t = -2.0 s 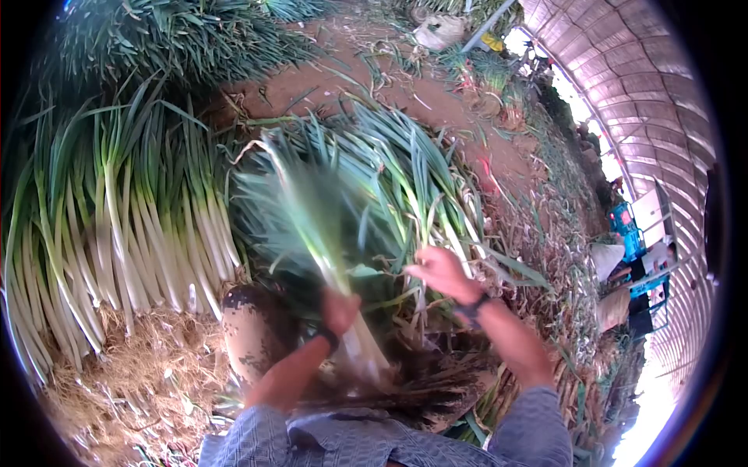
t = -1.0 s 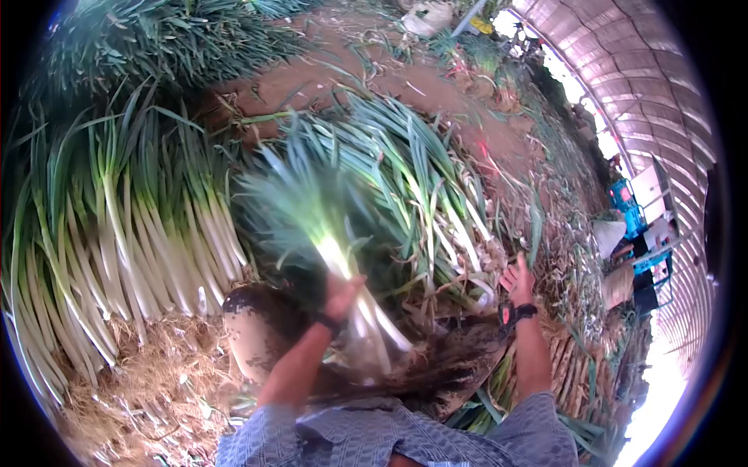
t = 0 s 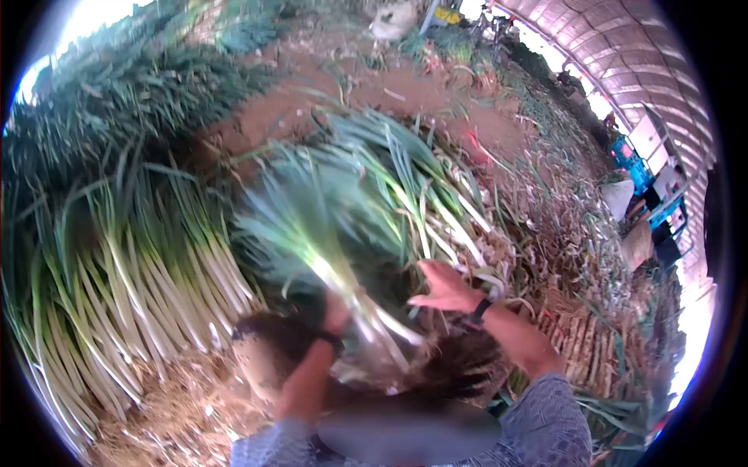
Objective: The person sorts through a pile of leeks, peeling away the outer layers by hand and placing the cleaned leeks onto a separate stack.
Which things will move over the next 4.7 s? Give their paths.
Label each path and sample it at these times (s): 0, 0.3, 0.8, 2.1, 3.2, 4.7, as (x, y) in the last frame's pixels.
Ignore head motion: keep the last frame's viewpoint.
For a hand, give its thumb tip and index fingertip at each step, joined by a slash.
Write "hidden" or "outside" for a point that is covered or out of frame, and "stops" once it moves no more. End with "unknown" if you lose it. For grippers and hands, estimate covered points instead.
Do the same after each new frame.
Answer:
bunch of leeks: (330, 271) (323, 270) (323, 275) (320, 274) (328, 268) (342, 252)
left hand: (360, 292)/(349, 285) (356, 299)/(350, 287) (341, 281)/(343, 281) (332, 267)/(335, 268) (340, 269)/(351, 268) (389, 294)/(379, 277)
right hand: (412, 301)/(419, 264) (348, 288)/(353, 288) (451, 346)/(458, 341) (411, 371)/(423, 368) (409, 329)/(405, 309) (404, 367)/(408, 331)

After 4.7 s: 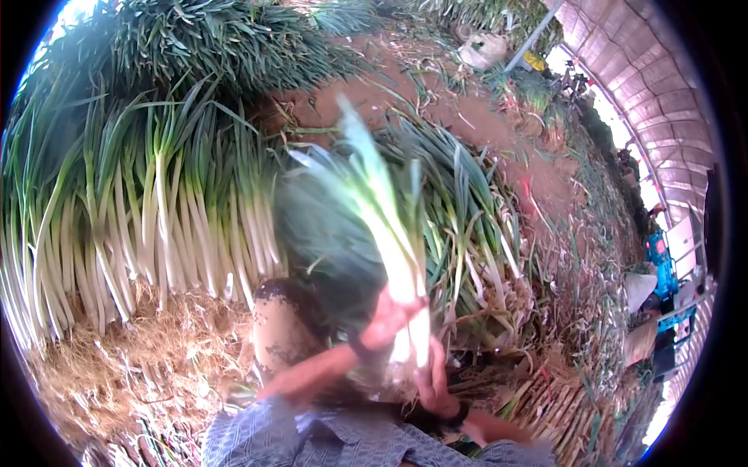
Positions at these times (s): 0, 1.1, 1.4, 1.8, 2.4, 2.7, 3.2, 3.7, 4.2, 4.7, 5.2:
bunch of leeks: (395, 245) (449, 291) (445, 299) (448, 291) (444, 292) (447, 294) (457, 259) hidden (10, 250) hidden hidden
bunch of leeks: hidden hidden hidden hidden hidden hidden hidden hidden hidden (467, 262) (463, 248)
left hand: (425, 299)/(420, 280) (427, 361)/(422, 353) (428, 367)/(419, 350) (419, 370)/(406, 341) (409, 367)/(408, 352) (416, 363)/(408, 350) (375, 360)/(366, 317) unknown
right hand: (413, 373)/(429, 340) (430, 335)/(409, 330) (422, 351)/(424, 333) (460, 271)/(462, 277) (455, 318)/(460, 307) (539, 303)/(530, 307) (458, 278)/(432, 253) (271, 270)/(278, 224) (381, 296)/(388, 284) (455, 306)/(453, 304) (456, 281)/(458, 281)

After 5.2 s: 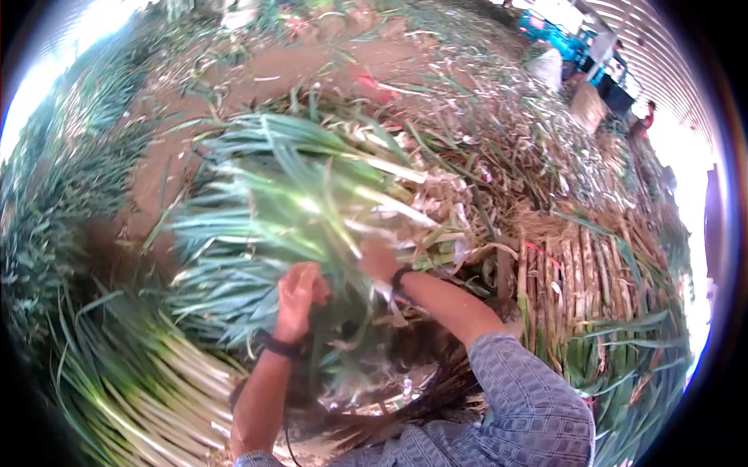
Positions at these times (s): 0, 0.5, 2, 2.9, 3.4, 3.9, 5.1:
bunch of leeks: (337, 222) (314, 243) (293, 252) (286, 261) (248, 263) (253, 257) (295, 281)
left hand: (309, 266)/(318, 270) (321, 245)/(322, 248) (312, 239)/(324, 248) (294, 252)/(302, 258) (263, 259)/(255, 249) (273, 258)/(271, 265) (312, 271)/(307, 277)
right hand: (360, 257)/(364, 254) (337, 298)/(336, 287) (392, 230)/(396, 223) (360, 350)/(357, 347) (414, 335)/(410, 327) (369, 252)/(367, 244) (345, 348)/(346, 334)

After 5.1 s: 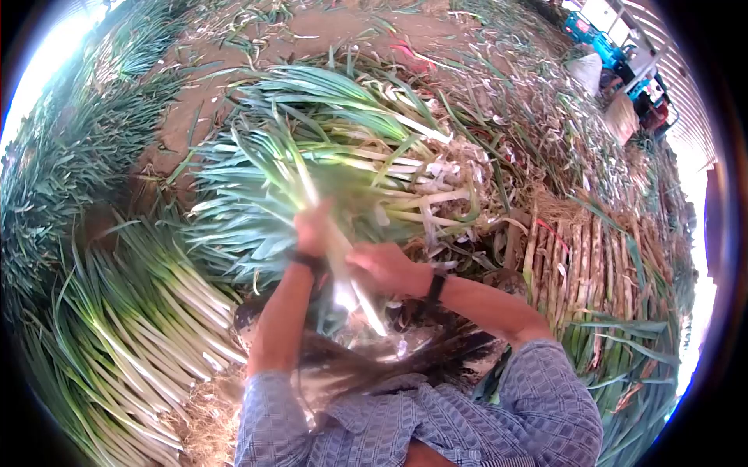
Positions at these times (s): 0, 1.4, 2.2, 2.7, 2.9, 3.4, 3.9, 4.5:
bunch of leeks: (311, 212) (313, 195) (308, 199) (293, 215) (293, 215) (297, 204) (287, 210) (291, 219)
small bunch of three leeks: hidden (367, 179) (362, 211) (385, 211) (379, 213) (376, 208) (402, 174) (363, 128)
left hand: (329, 204)/(323, 210) (333, 202)/(338, 210) (330, 204)/(329, 209) (313, 212)/(313, 217) (314, 207)/(318, 216) (317, 210)/(320, 210) (305, 209)/(307, 216) (313, 228)/(317, 220)
right hand: (348, 274)/(351, 263) (398, 188)/(399, 172) (399, 236)/(392, 224) (424, 237)/(424, 222) (423, 238)/(425, 228) (417, 231)/(417, 223) (451, 233)/(453, 223) (376, 174)/(366, 185)

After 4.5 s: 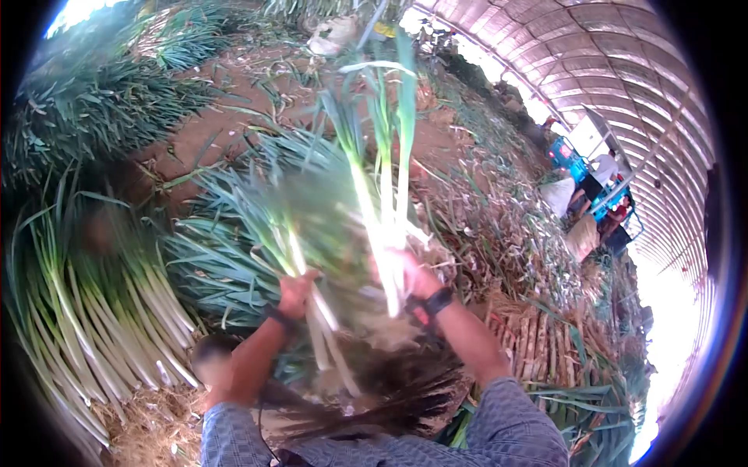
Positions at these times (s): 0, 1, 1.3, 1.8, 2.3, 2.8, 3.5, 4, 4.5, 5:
bunch of leeks: (294, 266) (302, 292) (299, 284) (310, 300) (307, 301) (299, 306) (303, 313) (325, 318) (325, 318) (342, 331)
left hand: (313, 279)/(316, 274) (296, 293)/(304, 299) (290, 284)/(301, 290) (301, 298)/(330, 304) (328, 324)/(331, 321) (337, 332)/(332, 325) (334, 336)/(336, 330) (324, 317)/(336, 321) (319, 324)/(328, 324) (297, 383)/(268, 343)
right hand: (386, 247)/(373, 255) (321, 325)/(319, 319) (335, 318)/(326, 317) (328, 346)/(318, 347) (299, 283)/(307, 283) (288, 291)/(296, 285) (353, 330)/(362, 332) (357, 355)/(358, 343) (402, 333)/(401, 323) (303, 329)/(286, 327)

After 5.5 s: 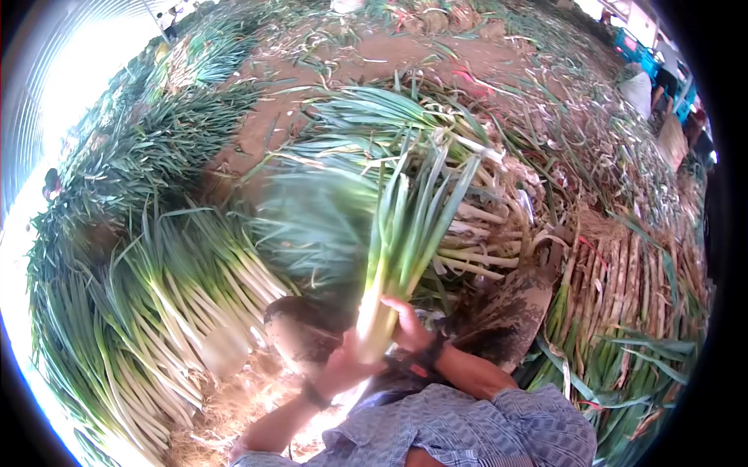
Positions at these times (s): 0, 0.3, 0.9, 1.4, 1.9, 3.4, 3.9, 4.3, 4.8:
bunch of leeks: (386, 292) (300, 307) (127, 357) (135, 357) (180, 257) hidden hidden hidden hidden
pair of leeks: hidden hidden hidden hidden (433, 264) (451, 151) (395, 229) (390, 224) (354, 213)
left hand: (388, 365)/(358, 329) (361, 358)/(328, 329) (157, 376)/(134, 377) (158, 377)/(136, 377) (319, 219)/(329, 214) (430, 265)/(435, 263) (400, 243)/(402, 246) (382, 220)/(393, 225) (357, 192)/(358, 201)
right hand: (383, 298)/(367, 295) (357, 298)/(335, 287) (304, 303)/(304, 271) (439, 254)/(440, 249) (453, 277)/(449, 257) (469, 156)/(465, 132) (394, 260)/(397, 250) (394, 241)/(396, 237) (396, 308)/(397, 301)

